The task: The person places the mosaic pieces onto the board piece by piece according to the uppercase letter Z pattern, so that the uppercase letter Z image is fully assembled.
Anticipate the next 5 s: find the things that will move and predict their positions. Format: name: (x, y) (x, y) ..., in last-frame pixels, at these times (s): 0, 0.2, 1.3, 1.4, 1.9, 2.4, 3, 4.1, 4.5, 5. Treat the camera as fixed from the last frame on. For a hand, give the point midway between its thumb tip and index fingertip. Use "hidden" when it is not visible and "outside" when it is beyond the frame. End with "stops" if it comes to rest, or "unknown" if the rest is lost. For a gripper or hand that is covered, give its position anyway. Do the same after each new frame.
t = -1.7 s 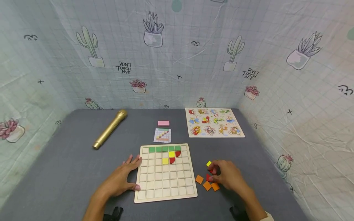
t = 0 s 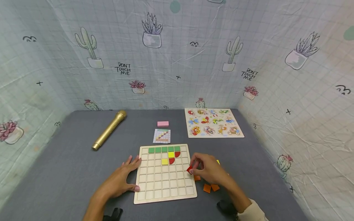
red quarter-circle tile: (189, 169) (183, 169) (165, 169) stops
yellow square tile: (209, 164) (209, 164) (209, 164) (209, 164) (209, 164) (209, 164) (208, 163) (182, 161) (166, 165) (158, 169)
right hand: (189, 170) (183, 169) (163, 169) (163, 169) (163, 171) (186, 166) (208, 165) (182, 161) (166, 166) (157, 169)

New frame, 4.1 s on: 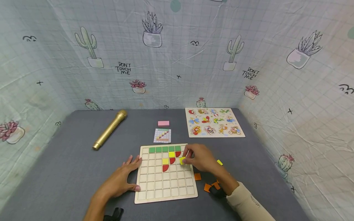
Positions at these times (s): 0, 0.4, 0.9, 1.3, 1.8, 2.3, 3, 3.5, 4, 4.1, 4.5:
yellow square tile: (183, 161) (166, 165) (158, 169) stops
red quarter-circle tile: (214, 171) (214, 171) (214, 171) (214, 171) (214, 171) (214, 171) (214, 170) (209, 168) (197, 161) (196, 161) (193, 160)
right hand: (182, 161) (167, 166) (158, 169) (161, 168) (183, 163) (211, 163) (212, 171) (207, 169) (194, 162) (193, 162) (190, 160)

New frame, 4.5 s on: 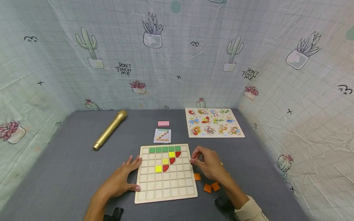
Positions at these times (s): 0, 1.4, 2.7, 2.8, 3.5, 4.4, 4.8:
red quarter-circle tile: (192, 160) (181, 159) (179, 160) (177, 163) (159, 177) stops
right hand: (190, 160) (177, 159) (175, 160) (174, 163) (159, 176) (159, 176) (187, 165)

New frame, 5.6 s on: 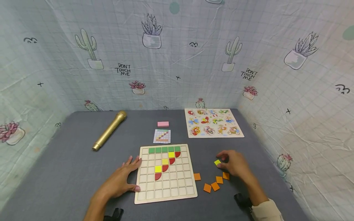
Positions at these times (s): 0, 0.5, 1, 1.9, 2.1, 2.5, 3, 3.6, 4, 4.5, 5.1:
yellow square tile: (217, 163) (212, 163) (192, 162) (153, 176) (152, 176) stops
orange square tile: (197, 177) (197, 177) (197, 177) (197, 177) (197, 177) (197, 177) (197, 177) (197, 177) (197, 176) (182, 174) (156, 183)
right hand: (216, 162) (211, 163) (191, 162) (152, 175) (151, 175) (149, 177) (173, 173) (194, 176) (195, 176) (181, 172) (156, 183)

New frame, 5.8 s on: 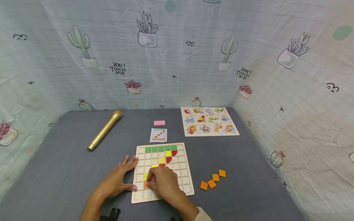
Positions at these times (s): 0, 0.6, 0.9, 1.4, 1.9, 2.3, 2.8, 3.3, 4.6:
orange square tile: (204, 185) (204, 185) (204, 185) (203, 184) (194, 178) (175, 178) (161, 182) (154, 184) (155, 184)
right hand: (146, 185) (175, 177) (193, 179) (200, 186) (192, 179) (175, 177) (159, 180) (154, 182) (207, 177)

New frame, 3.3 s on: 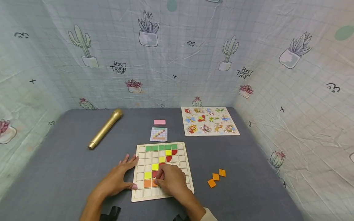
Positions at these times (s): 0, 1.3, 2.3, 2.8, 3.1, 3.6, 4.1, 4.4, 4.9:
orange square tile: (212, 183) (212, 183) (205, 178) (188, 172) (174, 176) (168, 178) (163, 182) stops
right hand: (155, 181) (207, 177) (202, 178) (186, 173) (174, 174) (167, 177) (163, 180) (179, 175) (212, 180)

